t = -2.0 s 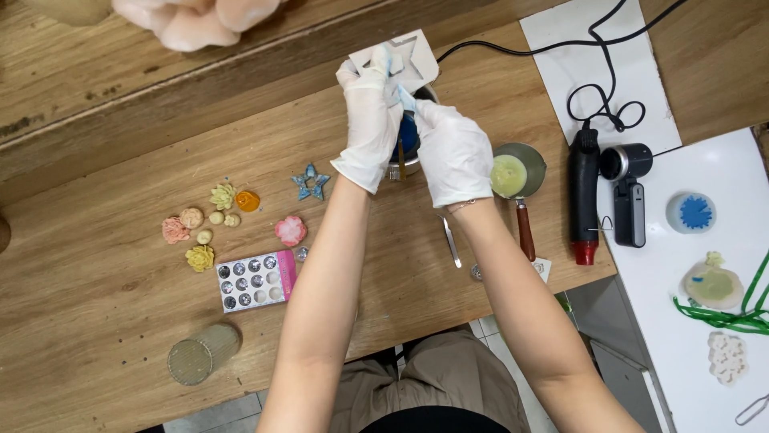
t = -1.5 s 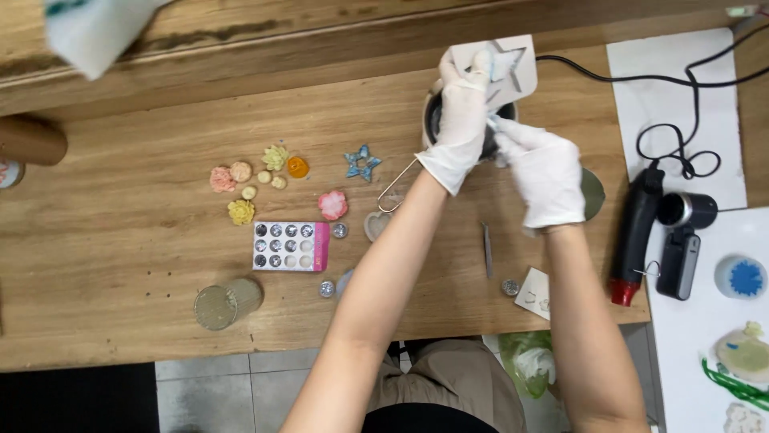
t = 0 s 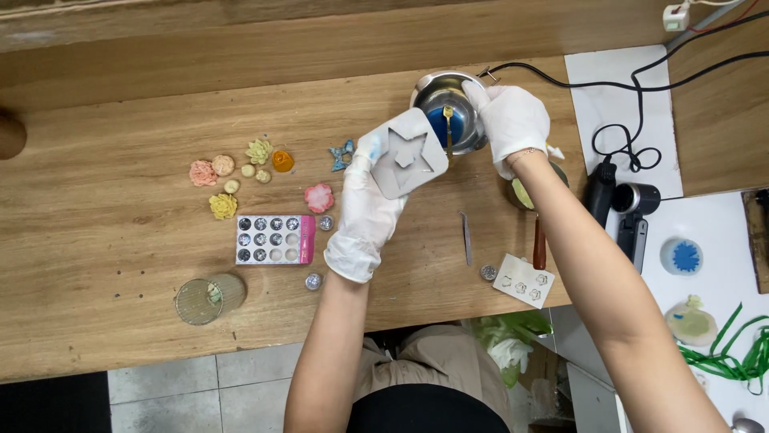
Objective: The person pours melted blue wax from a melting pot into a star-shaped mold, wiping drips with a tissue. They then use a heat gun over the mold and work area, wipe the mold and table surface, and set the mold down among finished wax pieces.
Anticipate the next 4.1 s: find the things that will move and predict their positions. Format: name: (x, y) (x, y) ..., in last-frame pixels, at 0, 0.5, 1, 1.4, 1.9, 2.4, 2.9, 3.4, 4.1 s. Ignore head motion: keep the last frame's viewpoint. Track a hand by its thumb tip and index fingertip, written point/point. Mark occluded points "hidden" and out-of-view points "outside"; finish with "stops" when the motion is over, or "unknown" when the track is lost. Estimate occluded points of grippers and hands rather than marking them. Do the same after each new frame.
grey star-shaped silicone mold: (405, 154) (398, 222) (412, 127) (460, 83) (456, 90) (453, 98) (484, 88) (452, 114) (448, 113)
yellow-handled scraper tool: (548, 149) (478, 112) (475, 110) (536, 147) hidden hidden hidden hidden (565, 132)
left hand: (379, 143)/(387, 128) (409, 228)/(399, 202) (418, 133)/(410, 109) (452, 109)/(453, 58) (478, 105)/(474, 101) (459, 102)/(460, 94) (463, 97)/(479, 79) (444, 105)/(437, 98) (435, 107)/(442, 95)
right hand: (468, 87)/(475, 119) (476, 104)/(479, 116) (481, 101)/(473, 108) (461, 110)/(466, 111) (481, 101)/(474, 103) (526, 71)/(507, 90) (529, 90)/(511, 81) (533, 78)/(529, 70) (470, 118)/(462, 99)

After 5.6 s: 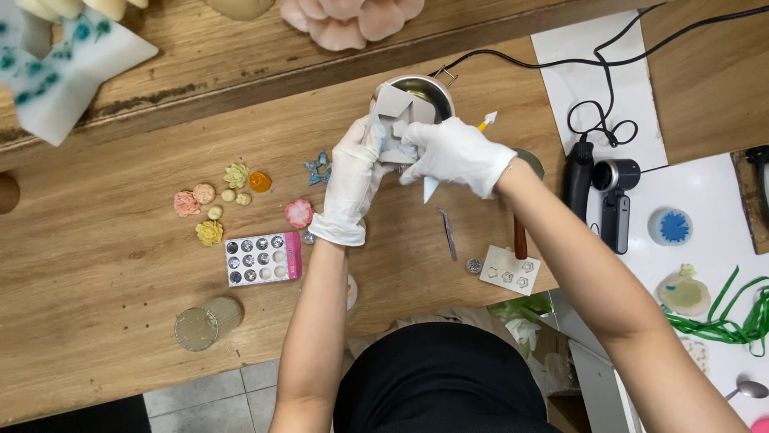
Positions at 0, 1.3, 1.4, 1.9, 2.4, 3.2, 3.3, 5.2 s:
grey star-shaped silicone mold: (400, 125) (344, 295) (342, 292) (453, 293) (400, 274) (386, 372) stops
yellow-handled scraper tool: (463, 149) (434, 266) stops
black heat gun with red nozzle: (578, 183) (578, 183) (578, 183) (562, 193) (630, 194) (469, 248) (492, 253) hidden
left hand: (375, 123)/(392, 114) (307, 249)/(352, 263) (311, 249)/(348, 260) (386, 263)/(416, 261) (366, 278)/(368, 268) (324, 324)/(329, 313) (324, 320)/(330, 311) outside
right hand: (406, 171)/(412, 147) (599, 228)/(592, 226) (622, 222)/(616, 222) (539, 162)/(573, 166) (689, 148)/(630, 160) (485, 228)/(482, 221) (523, 225)/(513, 218) unknown

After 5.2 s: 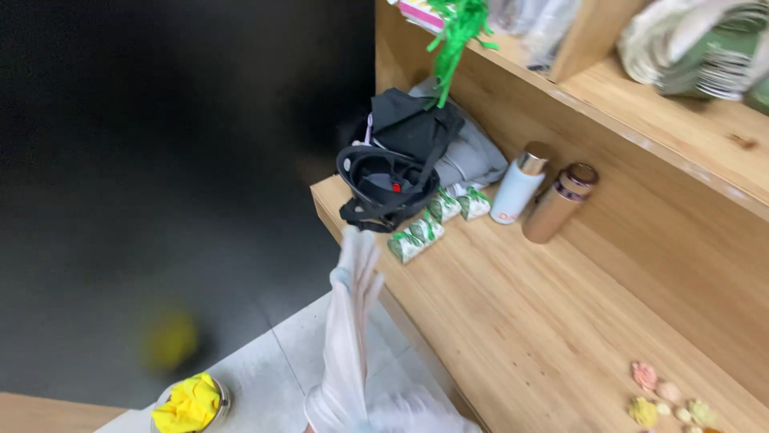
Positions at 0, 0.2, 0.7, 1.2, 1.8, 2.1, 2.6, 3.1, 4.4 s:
white tissue: hidden hidden hidden outside (382, 144) (412, 263) outside outside outside
left hand: (357, 271)/(352, 232) (307, 200)/(329, 181) outside outside (356, 172)/(363, 179) (381, 274)/(394, 284) outside outside outside

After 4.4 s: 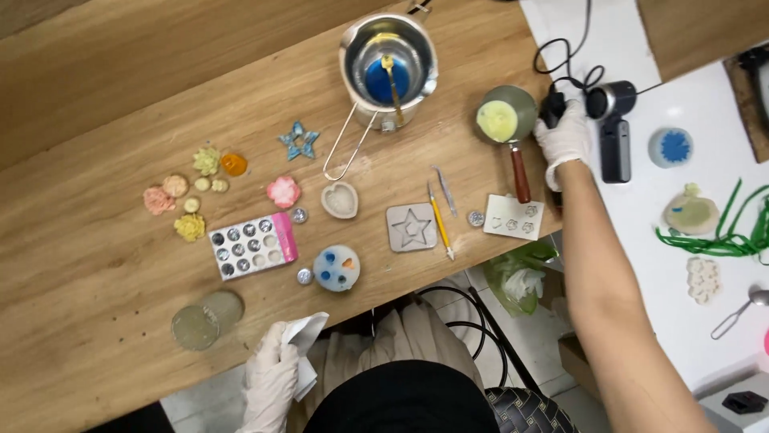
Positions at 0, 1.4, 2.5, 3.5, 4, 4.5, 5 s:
black heat gun with red nozzle: (558, 132) (701, 184) (517, 230) (425, 194) (422, 191) (437, 192) (438, 196)
white tissue: (304, 346) (321, 194) (345, 290) (331, 331) (314, 323) (313, 319) (321, 316)
steel melting pot with wire handle: (388, 64) (306, 69) (324, 120) stops
left hand: (292, 342)/(297, 328) (311, 159)/(331, 168) (352, 277)/(311, 248) (337, 315)/(322, 309) (315, 308)/(290, 310) (306, 315)/(287, 311) (314, 309)/(298, 303)
right hand: (537, 124)/(567, 100) outside (558, 207)/(559, 198) (413, 187)/(434, 168) (405, 192)/(425, 168) (420, 187)/(444, 166) (421, 191)/(443, 170)

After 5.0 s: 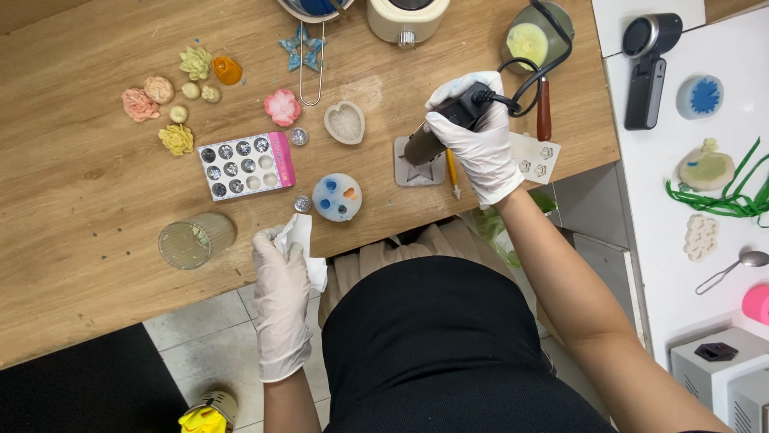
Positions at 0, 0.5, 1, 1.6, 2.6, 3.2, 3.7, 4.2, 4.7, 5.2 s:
black heat gun with red nozzle: (448, 121) (455, 119) (464, 110) (482, 123) (495, 124) (476, 135) (454, 133) (449, 130) (440, 104) (461, 97)
left hand: (295, 242)/(276, 233) (299, 244)/(270, 230) (300, 245)/(269, 231) (304, 242)/(274, 228) (307, 246)/(280, 233) (309, 248)/(286, 237) (308, 250)/(291, 247) stops
right hand: (428, 114)/(459, 88) (434, 111)/(463, 87) (446, 102)/(477, 78) (466, 112)/(497, 93) (479, 113)/(512, 95) (461, 124)/(492, 104) (434, 125)/(462, 102) (428, 122)/(454, 99) (419, 96)/(447, 74) (440, 84)/(468, 63)

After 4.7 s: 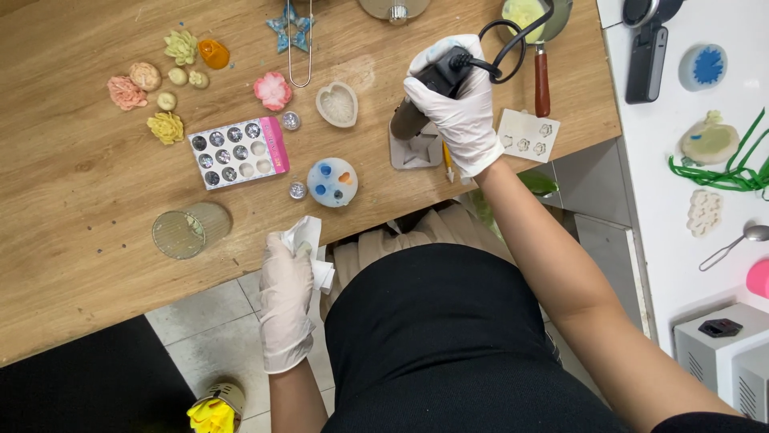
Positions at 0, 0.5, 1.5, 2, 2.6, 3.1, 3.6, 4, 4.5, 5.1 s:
grey star-shaped silicone mold: (416, 146) (416, 146) (416, 146) (416, 146) (416, 146) (416, 146) (409, 163) (404, 176) (400, 143) (420, 144)
black heat gun with red nozzle: (431, 89) (453, 81) (484, 121) (445, 123) (670, 7) (595, 31) (586, 32) stops
white tissue: (310, 249) (309, 250) (314, 242) (310, 245) (323, 238) (386, 216) (408, 139) (391, 141) (390, 151) (400, 167)
left hand: (306, 245)/(289, 241) (304, 245)/(287, 241) (313, 239)/(291, 231) (307, 241)/(289, 236) (318, 234)/(301, 230) (378, 216)/(367, 213) (415, 155)/(405, 138) (392, 171)/(380, 165) (382, 160)/(392, 162) (369, 149)/(382, 155)
right hand: (409, 81)/(437, 56) (430, 68)/(458, 44) (468, 108)/(499, 89) (421, 117)/(447, 94) outside outside (433, 172)/(422, 138) (401, 153)/(407, 137) (400, 172)/(393, 150) (405, 179)/(397, 171)

